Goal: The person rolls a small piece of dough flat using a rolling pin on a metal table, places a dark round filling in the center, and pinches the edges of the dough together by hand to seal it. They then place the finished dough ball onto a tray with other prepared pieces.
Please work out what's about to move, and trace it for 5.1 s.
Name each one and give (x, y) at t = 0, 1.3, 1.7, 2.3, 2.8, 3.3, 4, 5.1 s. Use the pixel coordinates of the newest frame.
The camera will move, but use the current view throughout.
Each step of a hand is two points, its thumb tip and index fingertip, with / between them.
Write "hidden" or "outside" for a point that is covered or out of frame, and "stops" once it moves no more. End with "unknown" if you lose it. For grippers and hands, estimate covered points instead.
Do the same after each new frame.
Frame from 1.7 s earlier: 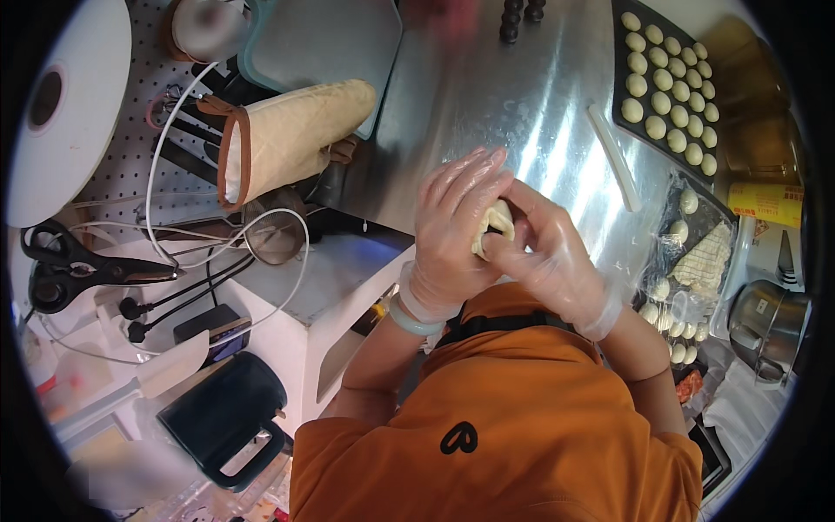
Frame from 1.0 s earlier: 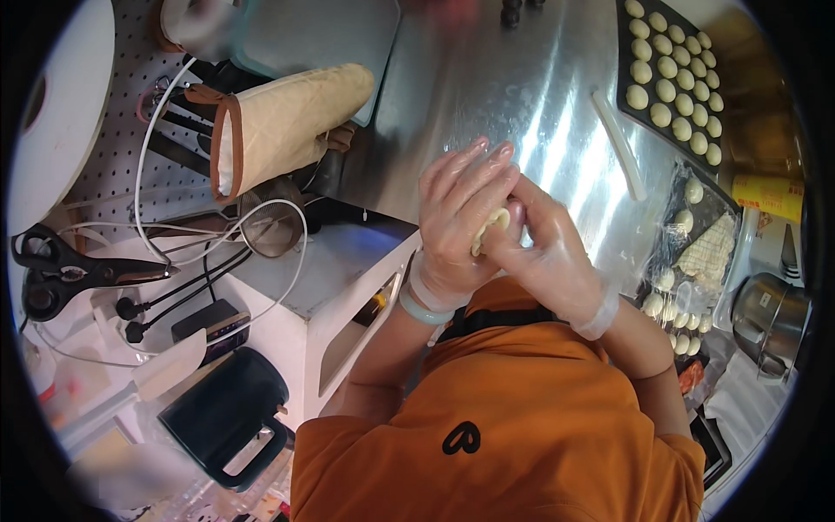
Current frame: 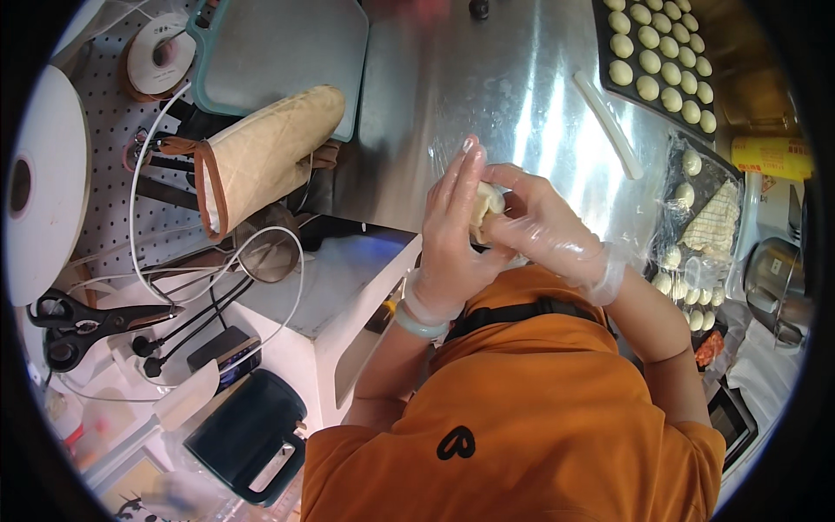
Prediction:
filled round dough ball: (485, 211) (487, 213) (490, 219) (493, 221) (485, 238) (502, 252) (513, 259) (518, 243)
left hand: (510, 208)/(492, 159) (510, 199)/(487, 148) (507, 200)/(494, 147) (511, 203)/(504, 148) (502, 209)/(514, 171) (525, 277)/(530, 181) (536, 274)/(531, 183) (493, 247)/(499, 230)
right hand: (482, 223)/(471, 193) (488, 220)/(479, 189) (485, 226)/(476, 177) (485, 229)/(474, 192) (504, 198)/(466, 198) (498, 217)/(470, 240) (525, 216)/(472, 236) (521, 221)/(481, 216)

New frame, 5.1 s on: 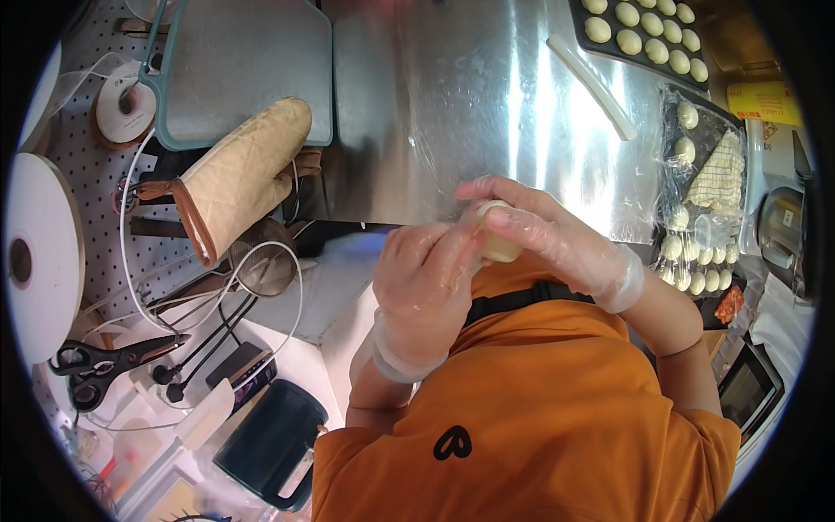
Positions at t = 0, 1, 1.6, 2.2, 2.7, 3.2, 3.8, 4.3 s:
filled round dough ball: (497, 231) (502, 210) (487, 216) (488, 218) (493, 214) (488, 217) (505, 207) (574, 235)
left hand: (473, 238)/(474, 220) (518, 245)/(486, 186) (463, 201)/(491, 183) (477, 203)/(500, 185) (496, 215)/(497, 181) (491, 220)/(490, 181) (509, 214)/(510, 172) (586, 251)/(590, 207)
right hand: (490, 211)/(457, 206) (497, 174)/(486, 174) (481, 256)/(461, 163) (489, 245)/(465, 181) (485, 249)/(469, 172) (484, 253)/(470, 168) (494, 244)/(493, 167) (553, 270)/(583, 179)

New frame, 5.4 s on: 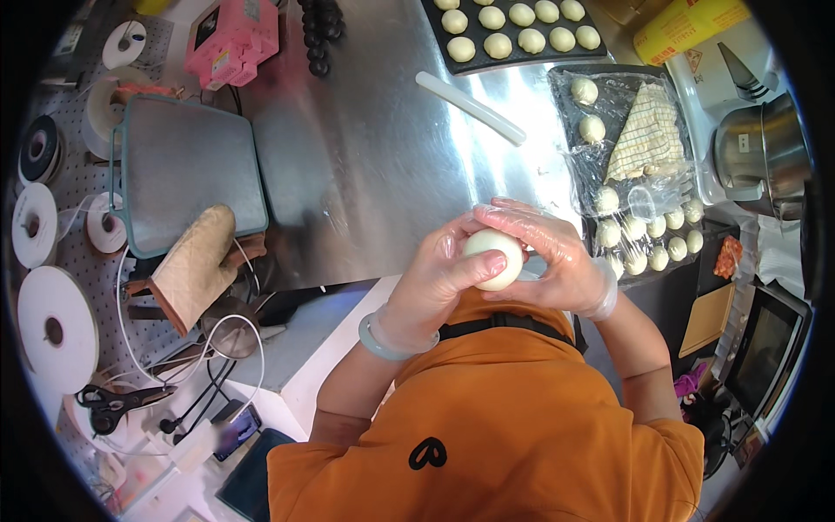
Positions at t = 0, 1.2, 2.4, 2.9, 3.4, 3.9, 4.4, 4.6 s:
filled round dough ball: (492, 258) (476, 239) (472, 237) (472, 228) (476, 219) (472, 220) (473, 217) (450, 196)
left hand: (502, 254)/(511, 215) (489, 243)/(489, 195) (489, 250)/(489, 196) (493, 239)/(493, 189) (448, 197)/(488, 189) (457, 203)/(483, 187) (461, 208)/(481, 189) (415, 182)/(464, 168)
right hand: (487, 287)/(479, 209) (473, 279)/(462, 190) (470, 265)/(461, 173) (469, 263)/(467, 164) (453, 240)/(466, 160) (473, 268)/(477, 154) (474, 264)/(473, 169) (492, 239)/(505, 161)

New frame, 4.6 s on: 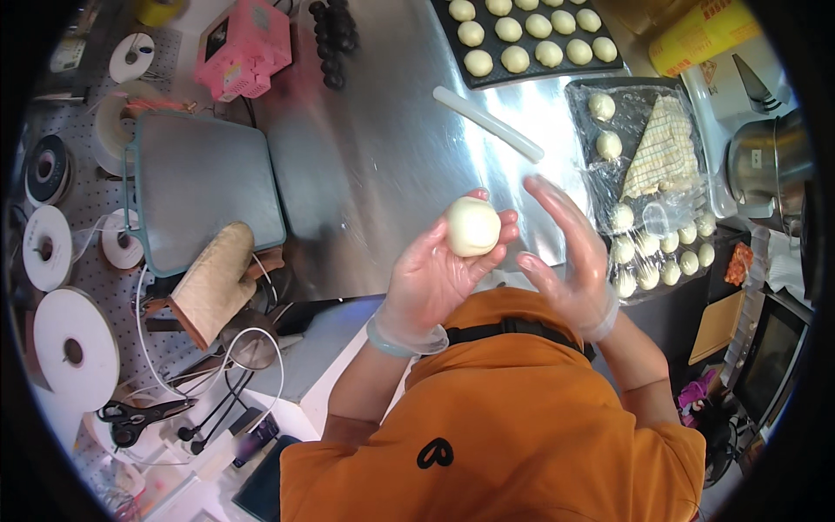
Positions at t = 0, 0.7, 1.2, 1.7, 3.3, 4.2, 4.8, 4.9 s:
filled round dough ball: (472, 226) (452, 233) (453, 246) (459, 239) (529, 132) (638, 114) stops
clear plastic wrap sheet: (643, 180) (643, 180) (643, 180) (643, 180) (652, 169) (676, 194) stops
left hand: (438, 213)/(485, 196) (407, 207)/(464, 190) (393, 221)/(470, 200) (402, 211)/(478, 189) (534, 134)/(516, 117) (637, 130)/(635, 112) (625, 122)/(634, 102) (624, 125)/(635, 103)
right hand: (512, 269)/(527, 194) (480, 311)/(481, 238) (482, 329)/(498, 238) (461, 330)/(461, 263) (582, 85)/(583, 86) (703, 181)/(707, 184) stops

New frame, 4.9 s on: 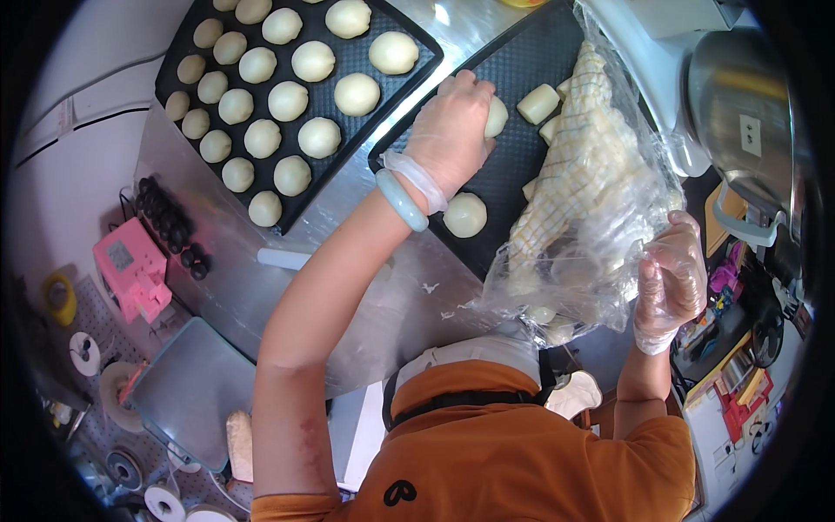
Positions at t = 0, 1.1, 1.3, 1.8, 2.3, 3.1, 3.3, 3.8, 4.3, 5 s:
small piece of dough: (538, 103) (380, 64) (265, 247) (315, 348) (325, 315) (321, 316) (323, 314) (318, 320) (312, 328) (312, 328)
clear plastic wrap sheet: (603, 224) (550, 240) (543, 191) (533, 214) (535, 223) stops
left hand: (487, 142)/(492, 95) (399, 93)/(371, 36) (289, 261)/(257, 221) (327, 353)/(307, 327) (327, 315)/(322, 298) (307, 334)/(297, 318) (308, 338)/(295, 322) (345, 337)/(309, 304) (301, 312)/(264, 282) (337, 282)/(305, 254)
right hand: (634, 257)/(646, 253) (426, 132)/(408, 116) (378, 137)/(373, 136) (419, 193)/(404, 171) (364, 334)/(334, 318) (341, 329)/(321, 309) (344, 328)/(324, 306) (344, 325)/(326, 297) (355, 313)/(322, 293) (384, 369)/(360, 359)

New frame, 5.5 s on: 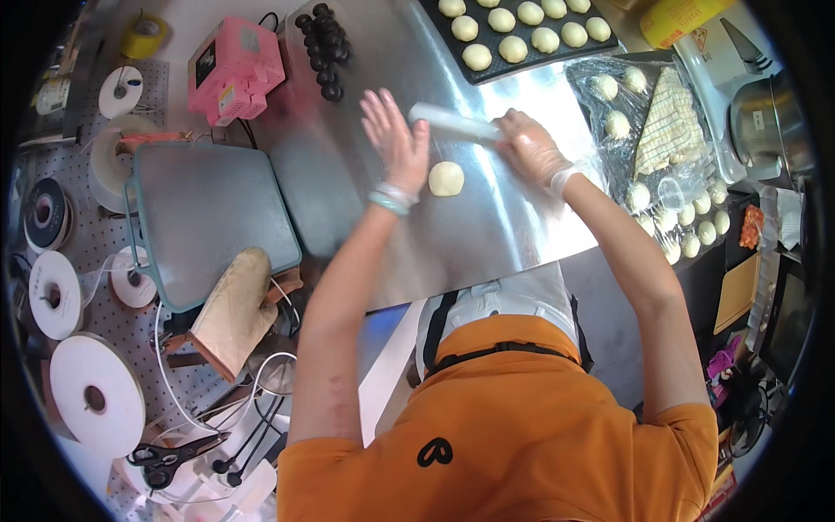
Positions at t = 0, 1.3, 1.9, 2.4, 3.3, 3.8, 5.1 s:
small piece of dough: (446, 179) (452, 182) (448, 194) (449, 191) (449, 207) (455, 194) (455, 194)
translucent white rolling pin: (472, 128) (460, 201) (463, 203) (447, 201) (474, 214) (484, 183) (442, 156)
left hand: (426, 120)/(380, 91) (451, 206)/(434, 173) (485, 159)/(498, 130) (449, 173)/(461, 141) (485, 171)/(501, 138) (483, 113)/(460, 75) (385, 126)/(351, 118)
right hand: (501, 147)/(498, 134) (484, 211)/(474, 186) (465, 224)/(486, 198) (448, 231)/(457, 202) (468, 235)/(494, 211) (511, 207)/(513, 197) (416, 118)/(423, 104)

